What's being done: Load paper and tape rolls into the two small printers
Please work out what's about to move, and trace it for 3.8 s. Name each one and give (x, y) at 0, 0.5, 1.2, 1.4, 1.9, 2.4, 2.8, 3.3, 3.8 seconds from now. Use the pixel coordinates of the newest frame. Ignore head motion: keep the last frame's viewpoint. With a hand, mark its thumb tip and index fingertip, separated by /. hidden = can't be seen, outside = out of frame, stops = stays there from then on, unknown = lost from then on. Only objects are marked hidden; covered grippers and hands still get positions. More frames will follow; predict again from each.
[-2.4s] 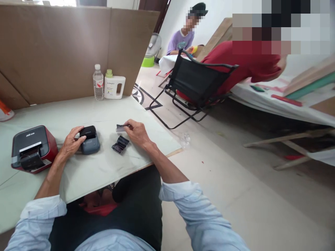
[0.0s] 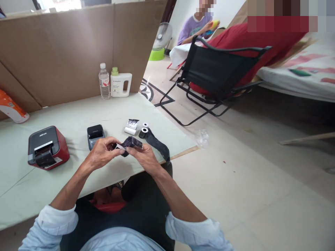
black paper roll: (128, 145) (125, 153) (122, 150) (114, 143) (97, 139) (96, 142) stops
right hand: (126, 149)/(122, 148) (122, 152)/(126, 159) (120, 148)/(125, 156) (112, 142)/(117, 148) (103, 137)/(96, 139) (99, 138)/(95, 140) (101, 148)/(94, 143) (101, 146)/(100, 133) (104, 142)/(100, 133)

